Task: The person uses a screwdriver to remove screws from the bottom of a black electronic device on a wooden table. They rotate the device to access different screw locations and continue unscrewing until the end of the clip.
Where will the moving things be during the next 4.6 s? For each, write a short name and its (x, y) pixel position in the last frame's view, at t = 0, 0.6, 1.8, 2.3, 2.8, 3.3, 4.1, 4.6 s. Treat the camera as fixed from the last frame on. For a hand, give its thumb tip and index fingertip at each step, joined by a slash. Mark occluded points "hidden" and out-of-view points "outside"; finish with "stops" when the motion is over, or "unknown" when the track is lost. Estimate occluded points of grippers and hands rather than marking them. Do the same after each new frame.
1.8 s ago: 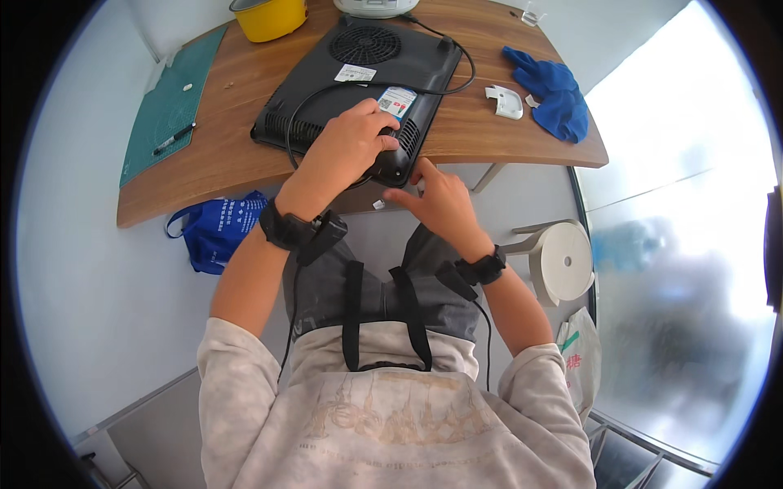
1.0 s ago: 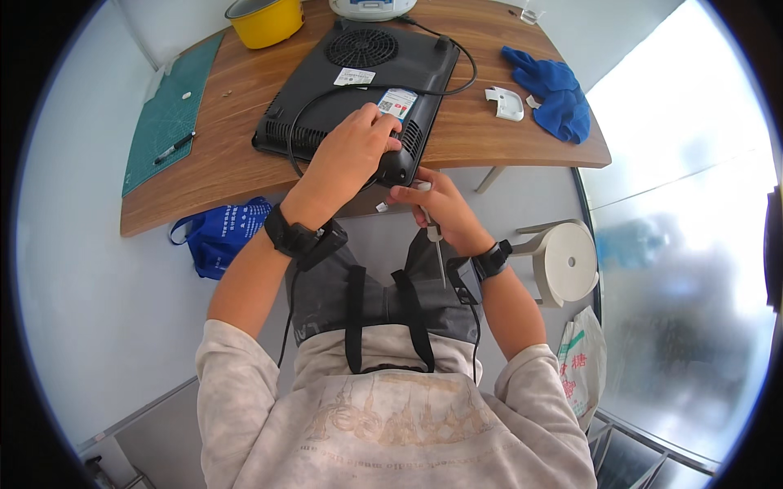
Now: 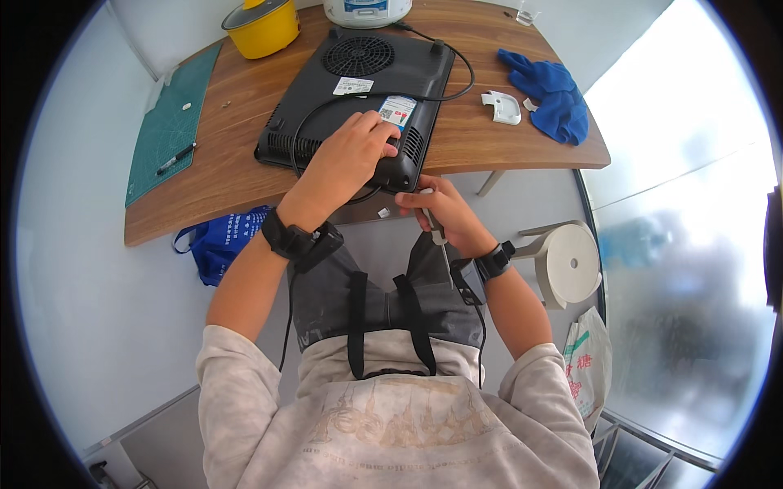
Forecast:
gray-handled screwdriver: (438, 235) (461, 224) (462, 183) (509, 170) (488, 143) (489, 148) (487, 154) (469, 158)
left hand: (388, 150)/(392, 136) (404, 155)/(401, 136) (412, 152)/(407, 119) (416, 154)/(412, 117) (420, 161)/(411, 118) (418, 161)/(411, 119) unknown
right hand: (398, 198)/(403, 198) (413, 201)/(422, 201) (451, 193)/(456, 170) (517, 154)/(539, 141) (508, 125)/(525, 117) (510, 140)/(525, 128) (506, 150)/(524, 137) (454, 166)/(500, 142)

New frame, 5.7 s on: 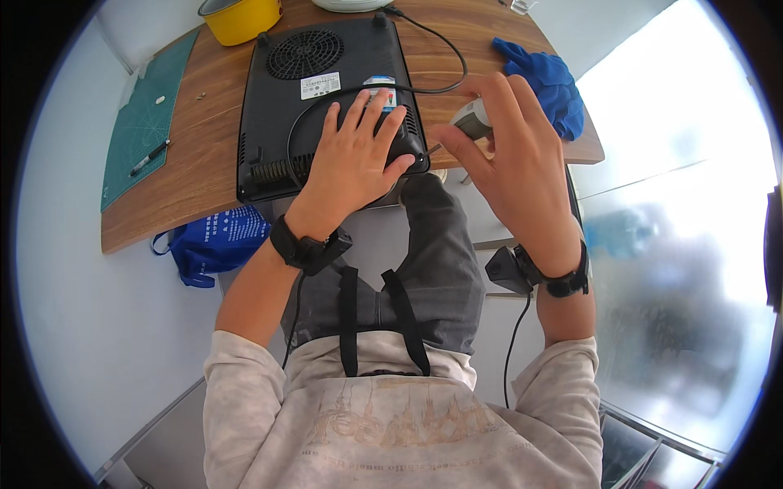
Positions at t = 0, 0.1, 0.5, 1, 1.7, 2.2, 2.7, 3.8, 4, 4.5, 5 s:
gray-handled screwdriver: (462, 123) (455, 121) (446, 108) (464, 122) (474, 130) (479, 132) (473, 133) (450, 115) (463, 120) (477, 128) (482, 131)
right hand: (446, 134)/(468, 91) (444, 131)/(463, 82) (444, 114)/(449, 69) (475, 110)/(485, 73) (480, 118)/(505, 90) (487, 120)/(517, 96) (481, 125)/(506, 93) (445, 111)/(458, 65) (464, 109)/(483, 69) (484, 113)/(512, 87) (489, 114)/(521, 91)

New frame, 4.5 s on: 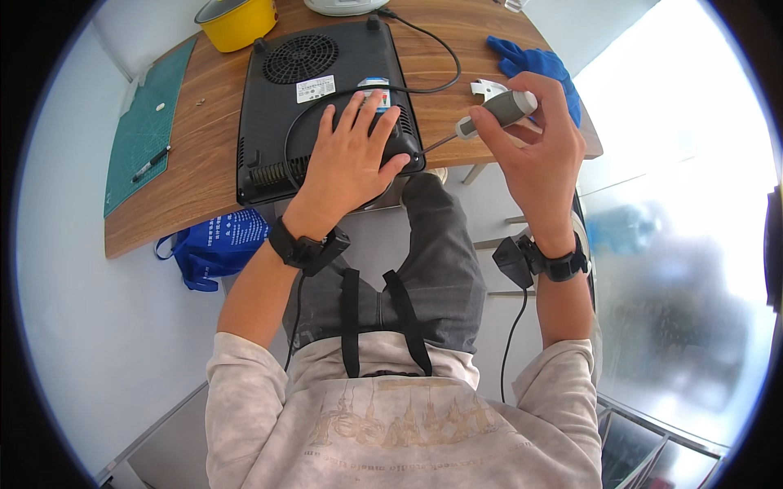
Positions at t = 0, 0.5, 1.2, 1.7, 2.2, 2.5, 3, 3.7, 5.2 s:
gray-handled screwdriver: (469, 126) (475, 128) (462, 131) (450, 106) (436, 109) (432, 108) (436, 106) (432, 106) (487, 119)
right hand: (475, 111)/(502, 84) (480, 111)/(512, 87) (463, 119)/(483, 92) (449, 104)/(460, 63) (426, 117)/(427, 63) (425, 114)/(427, 58) (430, 111)/(424, 62) (424, 109)/(428, 71) (502, 127)/(523, 131)

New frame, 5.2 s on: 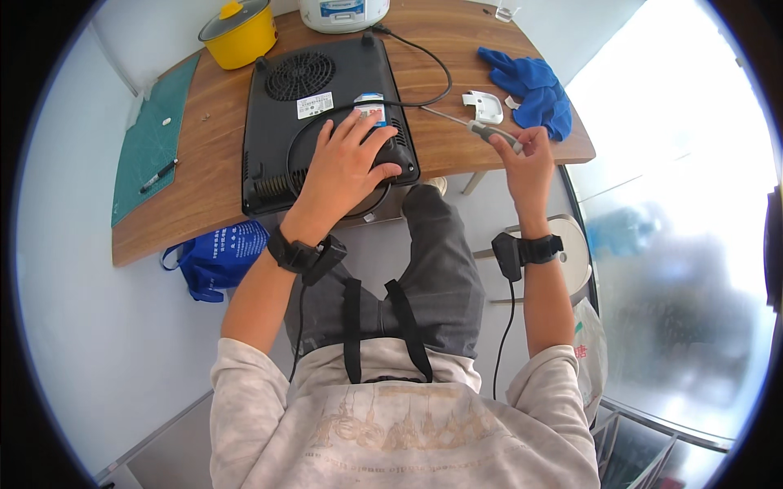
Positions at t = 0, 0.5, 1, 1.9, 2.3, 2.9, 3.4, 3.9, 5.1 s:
black induction cooker: (323, 120) (324, 120) (326, 119) (326, 120) (326, 120) (321, 119) (322, 118) (342, 118) (360, 114)
gray-handled screwdriver: (478, 128) (453, 129) (453, 129) (482, 182) (479, 183) (494, 186) (467, 198) (491, 197) (402, 219)
left hand: (394, 163)/(388, 130) (390, 150)/(383, 133) (389, 146)/(382, 131) unknown
right hand: (492, 135)/(514, 138) (465, 144)/(481, 140) (466, 146)/(478, 131) (503, 196)/(515, 182) (500, 195)/(512, 181) (518, 201)/(527, 187) (494, 199)/(498, 190) (519, 192)/(524, 188) (410, 223)/(431, 217)

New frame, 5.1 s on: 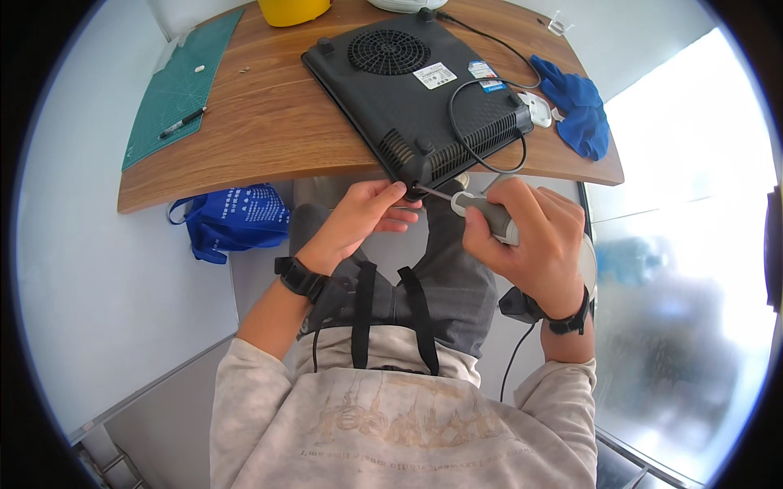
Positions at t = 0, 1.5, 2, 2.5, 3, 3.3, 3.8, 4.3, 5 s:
gray-handled screwdriver: (466, 204) (455, 154) (463, 161) (482, 186) (475, 206) (472, 204) (476, 167) (476, 197) (454, 209)
right hand: (473, 210)/(498, 207) (452, 158)/(473, 117) (462, 147)/(492, 128) (491, 171)/(519, 175) (476, 197)/(522, 223) (479, 205)/(506, 199) (485, 157)/(512, 139) (479, 203)/(502, 196) (448, 215)/(478, 213)

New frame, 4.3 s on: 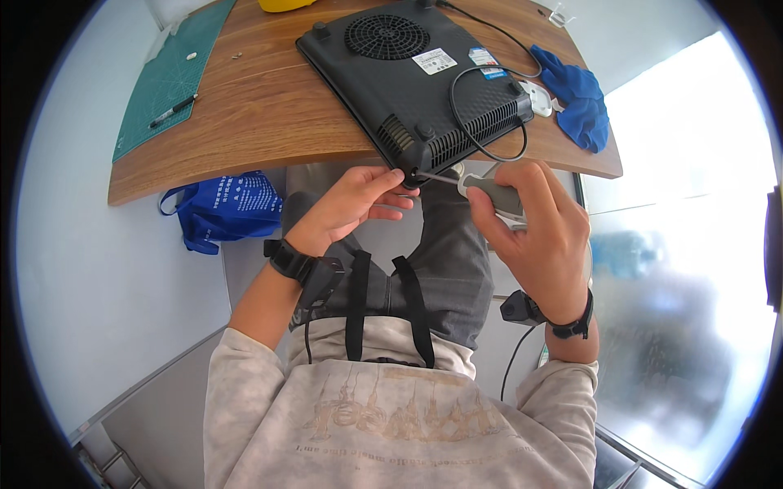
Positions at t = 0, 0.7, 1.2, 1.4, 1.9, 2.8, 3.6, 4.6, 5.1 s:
gray-handled screwdriver: (472, 186) (448, 198) (453, 168) (461, 169) (463, 144) (448, 145) (458, 148) (469, 158) (479, 164)
right hand: (475, 192)/(499, 186) (442, 205)/(474, 204) (453, 160)/(481, 140) (464, 161)/(489, 147) (465, 137)/(497, 104) (445, 146)/(466, 109) (461, 146)/(483, 110) (471, 144)/(510, 139) (485, 145)/(520, 146)

